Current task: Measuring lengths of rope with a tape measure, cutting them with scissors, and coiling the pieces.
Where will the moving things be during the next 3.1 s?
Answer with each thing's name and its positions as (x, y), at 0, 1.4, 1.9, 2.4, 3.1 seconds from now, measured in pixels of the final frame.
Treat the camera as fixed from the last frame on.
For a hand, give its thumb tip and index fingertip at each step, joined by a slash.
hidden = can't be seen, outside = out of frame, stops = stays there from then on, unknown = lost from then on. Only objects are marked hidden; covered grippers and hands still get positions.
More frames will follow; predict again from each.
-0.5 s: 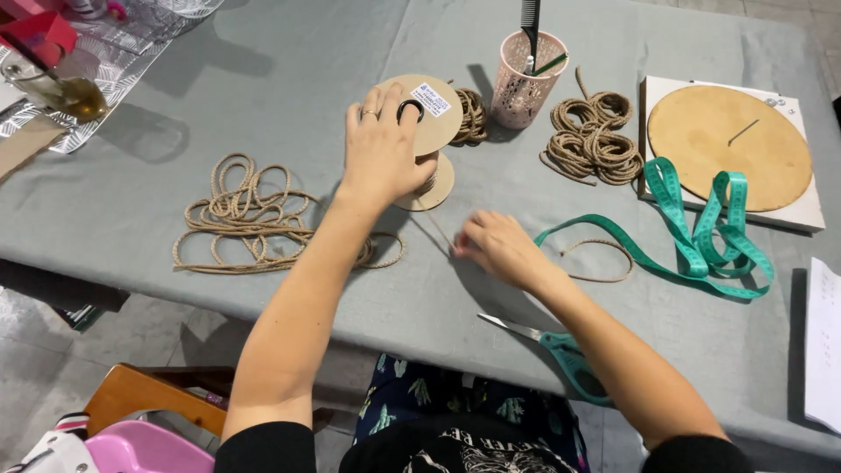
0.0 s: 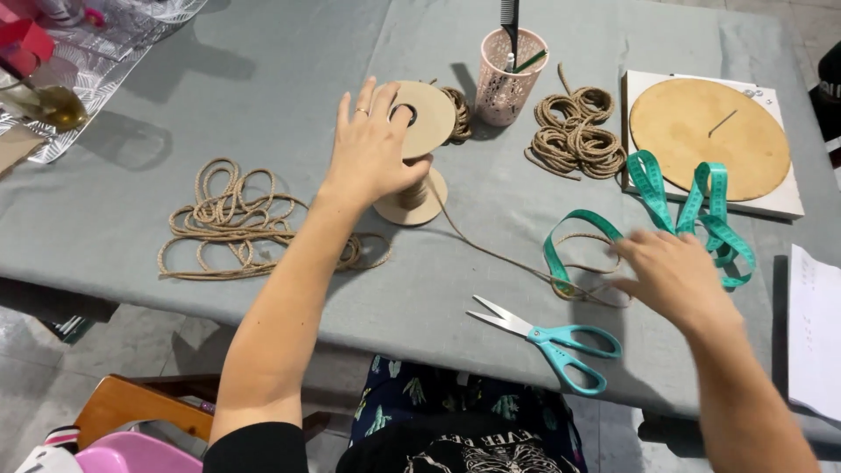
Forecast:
cardboard rope spool: (411, 150) (408, 142) (397, 141) (420, 145) (381, 137)
brown rope strand from the spool: (545, 277) (599, 279) (597, 277) (622, 271) (612, 269)
left hand: (425, 163)/(403, 120) (419, 169)/(400, 126) (413, 167)/(389, 121) (409, 170)/(409, 122) (404, 151)/(373, 104)
right hand: (603, 288)/(610, 252) (646, 248)/(644, 223) (451, 201)/(449, 192) (759, 283)/(747, 286) (388, 210)/(392, 192)

